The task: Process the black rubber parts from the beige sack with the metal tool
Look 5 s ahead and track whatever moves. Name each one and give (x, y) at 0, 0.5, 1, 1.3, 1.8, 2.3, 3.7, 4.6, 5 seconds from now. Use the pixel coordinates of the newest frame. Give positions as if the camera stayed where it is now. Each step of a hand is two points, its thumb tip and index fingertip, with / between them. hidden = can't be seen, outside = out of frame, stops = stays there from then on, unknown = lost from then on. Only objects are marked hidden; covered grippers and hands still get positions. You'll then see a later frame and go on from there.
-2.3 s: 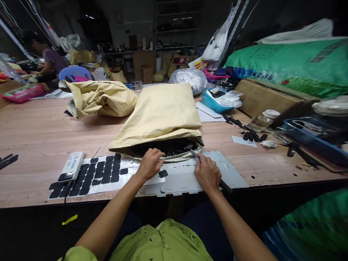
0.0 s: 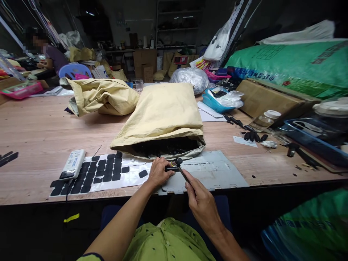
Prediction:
small metal hammer with black handle: (190, 184) (203, 171) (205, 170) (206, 171) (206, 171) (206, 170) (190, 185) (208, 172) (208, 172)
black rubber part: (171, 169) (172, 169) (183, 212) (160, 204) hidden hidden hidden hidden hidden
black rubber part: hidden hidden hidden hidden hidden (162, 154) (171, 167) (178, 180) (156, 206)
left hand: (174, 172)/(173, 168) (174, 172)/(172, 168) (181, 213)/(182, 206) (162, 210)/(162, 203) (163, 156)/(160, 160) (164, 159)/(163, 157) (173, 169)/(176, 167) (177, 187)/(179, 181) (159, 209)/(159, 200)
right hand: (187, 185)/(182, 170) (197, 166)/(194, 158) (198, 164)/(196, 157) (197, 164)/(196, 157) (197, 164)/(196, 157) (197, 164)/(196, 157) (188, 184)/(182, 170) (199, 164)/(197, 158) (199, 164)/(197, 158)

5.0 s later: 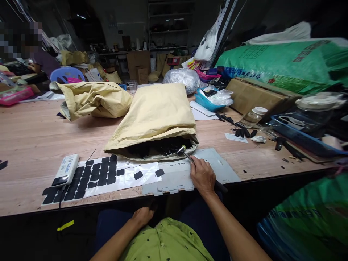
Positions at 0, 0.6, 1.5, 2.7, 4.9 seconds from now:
small metal hammer with black handle: (202, 170) (202, 169) (202, 169) (184, 183) (201, 164)
left hand: (156, 210)/(156, 201) (146, 153)/(145, 155) (168, 170)/(169, 166) (168, 169)/(168, 166) (139, 153)/(134, 154)
right hand: (193, 163)/(191, 156) (193, 163)/(191, 156) (193, 163)/(191, 156) (182, 179)/(176, 168) (191, 157)/(191, 150)

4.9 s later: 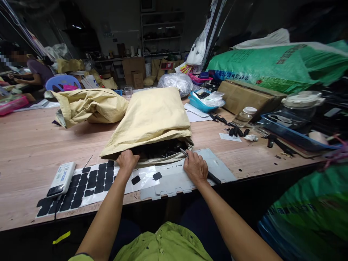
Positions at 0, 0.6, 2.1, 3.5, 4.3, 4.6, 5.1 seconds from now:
small metal hammer with black handle: (198, 165) (199, 165) (179, 187) (195, 167) stops
left hand: (135, 157)/(131, 158) (166, 173)/(166, 169) (164, 171)/(165, 171) (160, 220)/(159, 211) (143, 157)/(141, 156) (165, 175)/(164, 172) (165, 175)/(165, 171)
right hand: (188, 159)/(187, 152) (188, 158)/(186, 152) (178, 183)/(171, 172) (186, 162)/(185, 154) stops

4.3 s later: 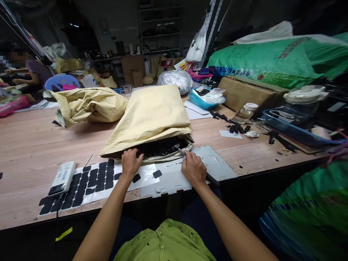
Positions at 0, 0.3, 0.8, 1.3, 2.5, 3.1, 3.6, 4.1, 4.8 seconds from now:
small metal hammer with black handle: (196, 165) (196, 165) (196, 165) (183, 185) (194, 163) stops
black rubber part: hidden (163, 171) (163, 170) (162, 171) (163, 171) (156, 209) hidden hidden hidden
left hand: (143, 155)/(141, 154) (165, 173)/(165, 169) (166, 172)/(165, 169) (166, 172)/(166, 168) (165, 172)/(165, 168) (160, 215)/(160, 208) (158, 165)/(158, 169) (145, 155)/(141, 157) (165, 172)/(165, 168)
right hand: (186, 159)/(185, 151) (186, 159)/(185, 151) (186, 158)/(185, 151) (181, 182)/(176, 169) (185, 154)/(182, 148) stops

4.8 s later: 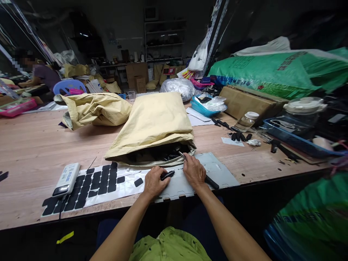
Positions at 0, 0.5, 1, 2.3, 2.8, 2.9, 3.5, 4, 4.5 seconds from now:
small metal hammer with black handle: (196, 167) (190, 186) (184, 188) (198, 169) stops
black rubber part: (167, 175) (167, 175) (165, 175) (155, 216) hidden hidden hidden hidden hidden
black rubber part: hidden hidden hidden hidden hidden hidden (163, 172) (170, 176) (169, 175)
left hand: (167, 177)/(167, 174) (168, 176)/(168, 172) (167, 176)/(168, 174) (158, 222)/(158, 212) (159, 177)/(161, 178) (147, 158)/(147, 159) (162, 172)/(162, 168) (172, 178)/(172, 172) (171, 177)/(172, 174)
right hand: (186, 161)/(185, 154) (185, 183)/(181, 170) (182, 187)/(176, 174) (188, 163)/(188, 155) stops

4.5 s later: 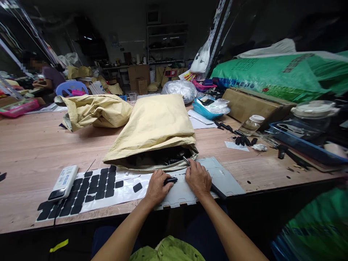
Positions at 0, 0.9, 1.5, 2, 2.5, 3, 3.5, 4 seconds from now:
small metal hammer with black handle: (201, 175) (201, 175) (201, 174) (201, 176) (192, 193) (186, 198) (203, 175) (204, 175)
black rubber part: (170, 181) (169, 181) (170, 181) (168, 180) (169, 180) (167, 180) (169, 180) (174, 235)
left hand: (172, 182)/(173, 179) (171, 183)/(172, 179) (171, 183)/(171, 178) (170, 182)/(171, 178) (170, 182)/(170, 179) (170, 182)/(171, 181) (170, 181)/(170, 178) (176, 242)/(178, 237)
right hand: (190, 168)/(189, 160) (190, 168)/(189, 160) (190, 168)/(189, 160) (191, 168)/(188, 160) (188, 191)/(183, 177) (184, 194)/(177, 181) (193, 166)/(191, 160) (192, 167)/(191, 160)

